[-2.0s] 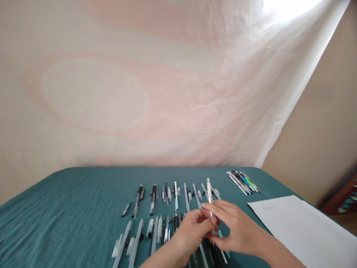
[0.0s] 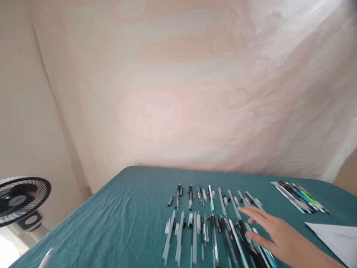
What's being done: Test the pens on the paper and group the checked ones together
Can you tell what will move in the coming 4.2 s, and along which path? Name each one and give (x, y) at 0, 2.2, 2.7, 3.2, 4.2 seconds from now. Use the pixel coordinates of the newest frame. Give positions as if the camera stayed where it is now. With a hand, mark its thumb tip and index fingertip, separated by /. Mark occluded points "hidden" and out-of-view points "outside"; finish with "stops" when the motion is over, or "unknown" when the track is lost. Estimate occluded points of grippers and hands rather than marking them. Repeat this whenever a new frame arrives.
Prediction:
right hand: (252, 233)/(240, 211) (260, 236)/(253, 223) (257, 237)/(252, 224) (260, 241)/(252, 221) (266, 233)/(262, 229)

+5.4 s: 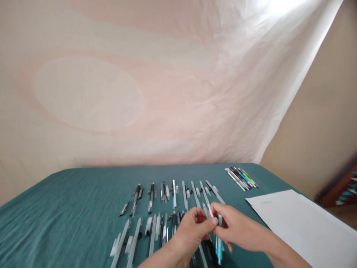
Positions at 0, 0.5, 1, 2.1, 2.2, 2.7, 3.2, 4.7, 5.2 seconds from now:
turquoise pen: (219, 238) (217, 239) (214, 227) (207, 213) (208, 213) (208, 213) (209, 213) (205, 214) (205, 214)
left hand: (217, 218)/(210, 219) (217, 222)/(212, 223) (205, 203)/(204, 206) (190, 186)/(189, 188) (191, 186)/(190, 189) (203, 200)/(202, 202) (194, 191)/(195, 192) (197, 195)/(199, 199) (198, 197)/(201, 200)
right hand: (215, 228)/(215, 226) (212, 230)/(213, 226) (211, 218)/(207, 201) (205, 219)/(212, 228) (205, 218)/(214, 227) (204, 217)/(210, 216) (206, 213)/(211, 214) (206, 218)/(210, 221) (205, 218)/(209, 222)

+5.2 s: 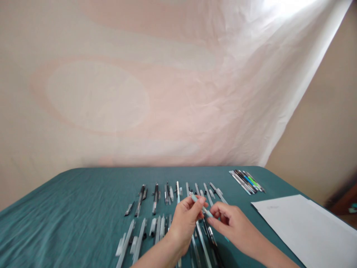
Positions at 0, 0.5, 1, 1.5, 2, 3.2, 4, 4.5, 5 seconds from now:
turquoise pen: (210, 216) (210, 215) (209, 214) (210, 211) (209, 212) (211, 211) (211, 206) stops
left hand: (204, 199)/(206, 202) (204, 201)/(207, 202) (204, 200)/(208, 200) (203, 199)/(206, 197) (202, 201)/(204, 197) (201, 201)/(201, 197) (181, 214)/(182, 208) unknown
right hand: (210, 220)/(214, 224) (209, 220)/(212, 224) (210, 213)/(211, 223) (208, 214)/(215, 216) (210, 209)/(210, 223) (208, 212)/(210, 214) (211, 210)/(211, 216) (211, 210)/(211, 217) (210, 210)/(213, 220)

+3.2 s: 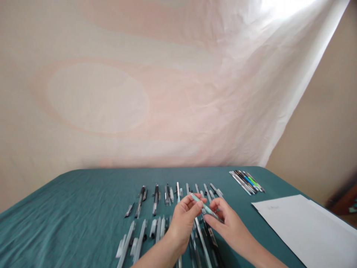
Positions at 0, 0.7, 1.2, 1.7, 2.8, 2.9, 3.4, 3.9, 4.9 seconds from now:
white pen: hidden hidden hidden outside (91, 195) stops
turquoise pen: (211, 212) (211, 207) (212, 206) (210, 207) (207, 207) (207, 207) (206, 213) (201, 207) (240, 206)
left hand: (202, 202)/(201, 198) (182, 215)/(183, 209) unknown
right hand: (208, 213)/(210, 215) (211, 211)/(211, 217) (211, 211)/(212, 218) (210, 211)/(213, 221) (207, 213)/(208, 220) (208, 211)/(207, 217) (207, 210)/(206, 225) (220, 229)/(204, 212) (232, 209)/(224, 206)

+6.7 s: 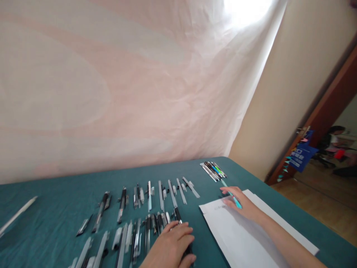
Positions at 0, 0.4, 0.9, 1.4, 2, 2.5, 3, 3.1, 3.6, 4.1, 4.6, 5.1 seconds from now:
turquoise pen: (231, 194) (228, 195) (225, 191) (245, 198) (247, 200) (247, 201) (247, 201) (247, 201) (249, 200) (219, 210) (184, 225) (181, 217)
white paper sheets: (254, 232) (256, 233) (249, 228) (254, 232) (249, 226) stops
left hand: (192, 261)/(198, 243) (189, 253)/(196, 239) (188, 251)/(194, 240) (187, 254)/(196, 239) (189, 250)/(198, 239) (189, 249)/(197, 239) (189, 249)/(198, 239) (189, 250)/(198, 239) (188, 250)/(197, 239) (197, 258)/(199, 231) (193, 256)/(198, 245) (193, 255)/(196, 251)
right hand: (228, 200)/(222, 191) (223, 193)/(220, 194) (220, 188)/(215, 183) (234, 193)/(232, 198) (235, 199)/(239, 205) (235, 199)/(239, 205) (236, 199)/(239, 205) (236, 199)/(239, 205) (237, 197)/(240, 204) (207, 204)/(203, 202) (172, 212)/(175, 209) (177, 210)/(172, 205)

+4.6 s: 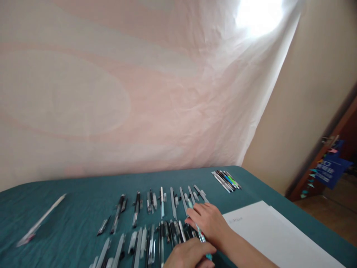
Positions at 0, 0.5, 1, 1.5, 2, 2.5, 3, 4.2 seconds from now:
turquoise pen: (200, 233) (199, 224) (195, 218) (220, 185) (219, 184) stops
translucent grey pen with refill: (202, 195) (202, 195) (202, 195) (202, 195) (202, 195) (203, 195) (208, 195) (210, 190)
left hand: (213, 267)/(217, 257) (212, 266)/(215, 263) (203, 259)/(210, 238) (195, 246)/(195, 249) (189, 224)/(195, 231) (189, 221)/(191, 234) (188, 222)/(192, 234) (189, 222)/(190, 229)
right hand: (188, 218)/(190, 216) (193, 217)/(187, 212) (192, 215)/(198, 225) (216, 182)/(218, 183) (214, 181)/(214, 181) (203, 195)/(204, 189) (208, 195)/(209, 193) (205, 189)/(202, 187)

